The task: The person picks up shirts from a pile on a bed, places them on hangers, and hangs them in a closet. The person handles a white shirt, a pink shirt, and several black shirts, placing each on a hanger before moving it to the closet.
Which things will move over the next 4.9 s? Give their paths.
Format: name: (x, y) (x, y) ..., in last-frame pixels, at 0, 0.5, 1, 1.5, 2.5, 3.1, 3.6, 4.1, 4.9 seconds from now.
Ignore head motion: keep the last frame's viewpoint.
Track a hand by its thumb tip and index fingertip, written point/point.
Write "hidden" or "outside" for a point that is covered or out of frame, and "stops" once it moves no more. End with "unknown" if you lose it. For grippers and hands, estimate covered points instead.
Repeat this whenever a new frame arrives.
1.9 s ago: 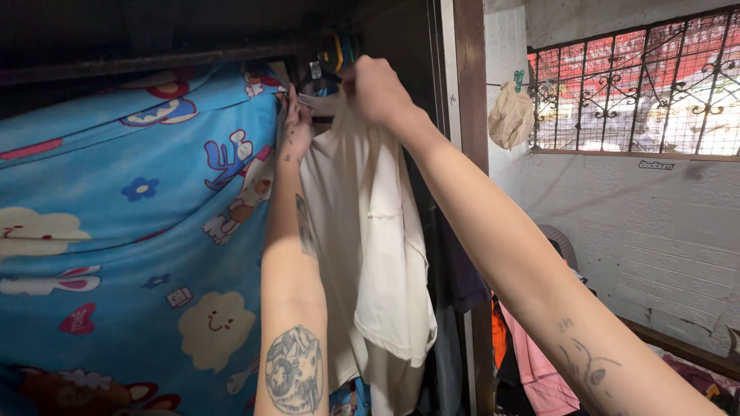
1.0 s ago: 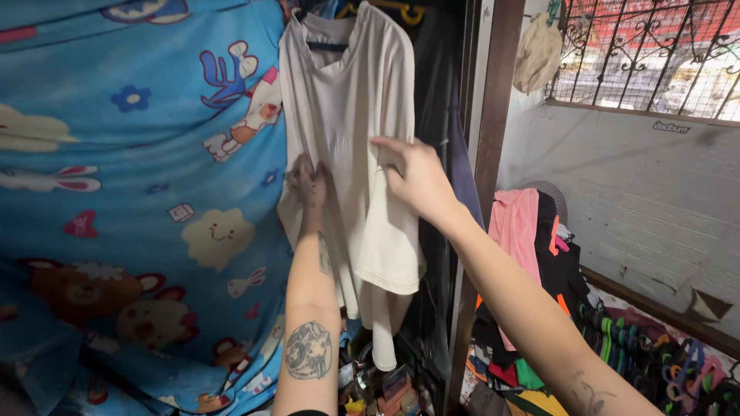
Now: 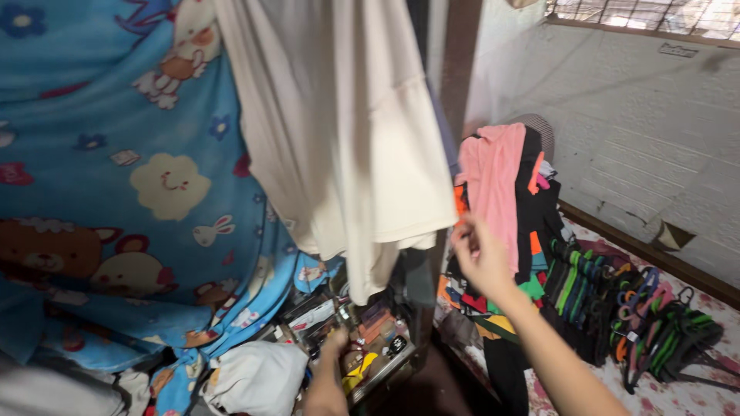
pink t-shirt: (494, 185) (494, 185) (494, 185) (498, 167) (495, 128) (615, 179) (688, 263) (665, 272) (615, 308)
left hand: (356, 312)/(343, 320) (514, 281)/(526, 290) (554, 286)/(552, 287) (490, 244)/(493, 246) (441, 192)/(430, 186) (546, 213)/(540, 204) (595, 262)/(590, 253) (543, 229)/(550, 220) (503, 270)/(504, 272)
right hand: (454, 244)/(461, 223) (580, 298)/(593, 292) (721, 360)/outside (580, 257)/(587, 252) (525, 144)/(513, 139) (604, 197)/(607, 169) (655, 223)/(647, 221) (643, 229)/(631, 223) (617, 244)/(622, 253)

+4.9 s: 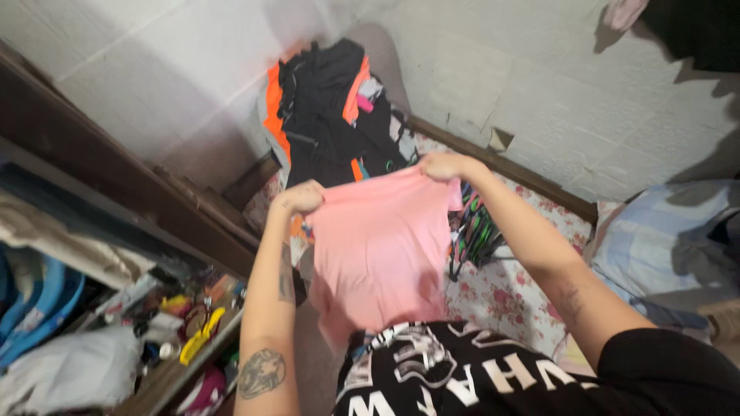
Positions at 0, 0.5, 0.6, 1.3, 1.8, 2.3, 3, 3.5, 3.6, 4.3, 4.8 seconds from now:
pink t-shirt: (379, 248) (366, 107) (373, 171) (387, 223) (378, 190) (400, 244) (428, 228) (445, 226) (444, 221) (416, 234) (418, 219)
black plastic hanger: hidden hidden hidden hidden hidden hidden (476, 245) (475, 254) (474, 248) (485, 238) (490, 206)
left hand: (328, 213)/(330, 215) (334, 147)/(330, 145) (338, 193)/(336, 192) (330, 166)/(341, 156) (352, 222)/(347, 192) (364, 253)/(369, 222) (426, 289)/(444, 262) (452, 287)/(468, 262) (453, 283)/(465, 257) (429, 277)/(437, 248) (406, 236)/(406, 209)
right hand: (425, 172)/(430, 180) (414, 154)/(419, 150) (419, 201)/(419, 199) (430, 162)/(399, 148) (417, 210)/(403, 193) (425, 249)/(411, 237) (460, 274)/(468, 267) (468, 254)/(480, 254) (467, 247)/(479, 245) (485, 236)/(488, 240) (487, 203)/(504, 199)

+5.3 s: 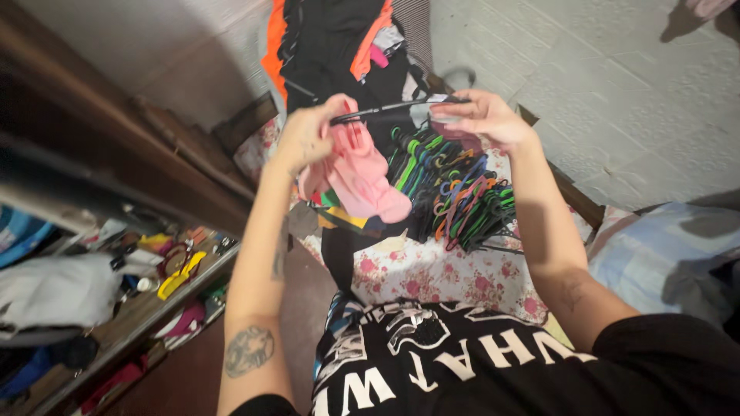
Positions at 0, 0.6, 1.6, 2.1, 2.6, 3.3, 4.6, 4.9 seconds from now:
pink t-shirt: (356, 168) (315, 156) (272, 191) (270, 195) (277, 199) (265, 195) (207, 256) (192, 266)
black plastic hanger: (401, 107) (347, 86) (291, 117) (286, 117) (303, 107) (249, 76) (149, 166) (97, 190)
left hand: (328, 138)/(342, 106) (285, 130)/(291, 63) (174, 173)/(181, 163) (165, 166)/(170, 160) (210, 148)/(201, 125) (153, 161)/(142, 163) (100, 269)/(109, 269) (62, 297)/(74, 302)
right hand: (462, 115)/(452, 102) (394, 52)/(367, 88) (335, 90)/(355, 100) (340, 99)/(359, 105) (340, 113)/(368, 119) (324, 56)/(323, 50) (211, 116)/(208, 111) (172, 103)/(158, 89)

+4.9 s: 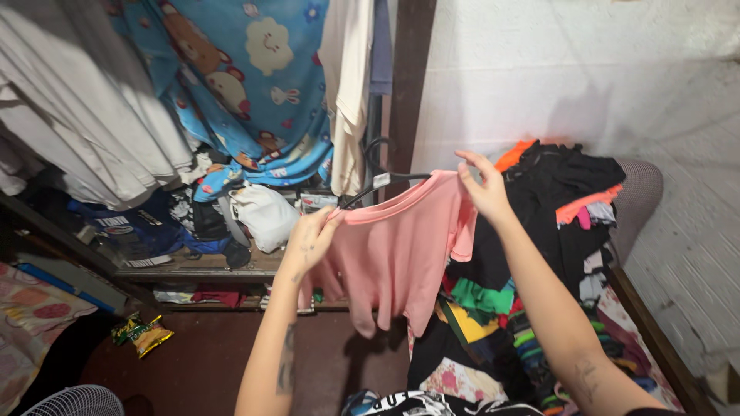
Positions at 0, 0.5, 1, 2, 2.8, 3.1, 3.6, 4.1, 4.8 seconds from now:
pink t-shirt: (391, 254) (349, 204) (308, 205) (444, 31) (466, 35) (477, 21) (465, 23) (452, 57) (384, 91)
black plastic hanger: (383, 181) (329, 192) (315, 126) outside outside outside hidden hidden hidden
left hand: (340, 214)/(334, 222) (343, 252)/(334, 248) (295, 203)/(274, 182) outside outside (423, 62)/(430, 40) (365, 118)/(363, 123) (400, 129)/(402, 113) (468, 330)/(482, 306)
right hand: (460, 168)/(458, 158) (323, 228)/(317, 230) (301, 129)/(294, 143) outside outside (444, 63)/(446, 38) (376, 190)/(378, 190) (397, 189)/(401, 181) (492, 342)/(515, 354)

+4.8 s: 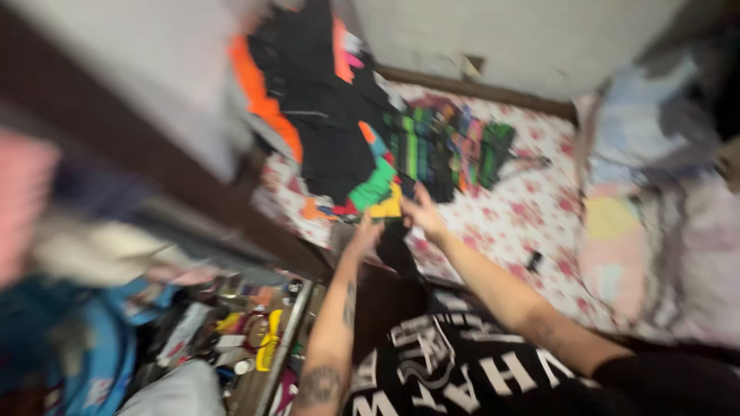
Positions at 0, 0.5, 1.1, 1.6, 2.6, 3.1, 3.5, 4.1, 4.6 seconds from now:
black shirt with gray seams: (298, 75) (298, 75) (284, 44) (325, 60) (383, 76) (386, 81) (431, 69) (419, 101) (399, 162)
left hand: (386, 218)/(368, 195) (444, 165)/(428, 146) (300, 92)/(289, 97) (387, 115)/(392, 103) (349, 70)/(341, 62) (285, 99)/(261, 86) (382, 93)/(356, 64) (363, 76)/(362, 76) (364, 132)/(368, 130)
right hand: (402, 203)/(414, 187) (486, 161)/(508, 158) (384, 129)/(386, 122) (336, 63)/(328, 72) (390, 60)/(385, 63) outside outside outside (417, 120)/(401, 117)

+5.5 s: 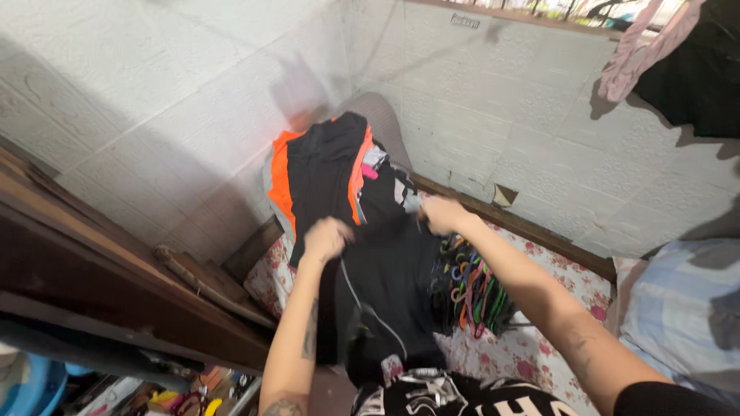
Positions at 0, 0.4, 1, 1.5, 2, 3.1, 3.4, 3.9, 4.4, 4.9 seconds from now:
black shirt with gray seams: (382, 289) (386, 229) (435, 206) (443, 328) (444, 339) (455, 363) (455, 348) (464, 311) (443, 239) (400, 239)
gray plastic hanger: (553, 326) (553, 326) (553, 326) (553, 326) (553, 326) (545, 323) (544, 329) (562, 317) (511, 189) (414, 209)
left hand: (338, 238)/(352, 237) (360, 278)/(366, 276) (408, 220)/(386, 200) (414, 295)/(414, 291) (418, 338)/(423, 322) (416, 397)/(431, 380) (419, 376)/(436, 358) (434, 311)/(453, 292) (430, 206)/(455, 182) (343, 209)/(359, 198)
right hand: (435, 223)/(421, 220) (428, 275)/(420, 273) (472, 247)/(477, 245) (488, 320)/(478, 308) (488, 359)/(481, 340) (501, 331)/(519, 330) (519, 343)/(525, 354) (528, 346)/(527, 345) (486, 204)/(475, 205) (471, 221)/(470, 210)

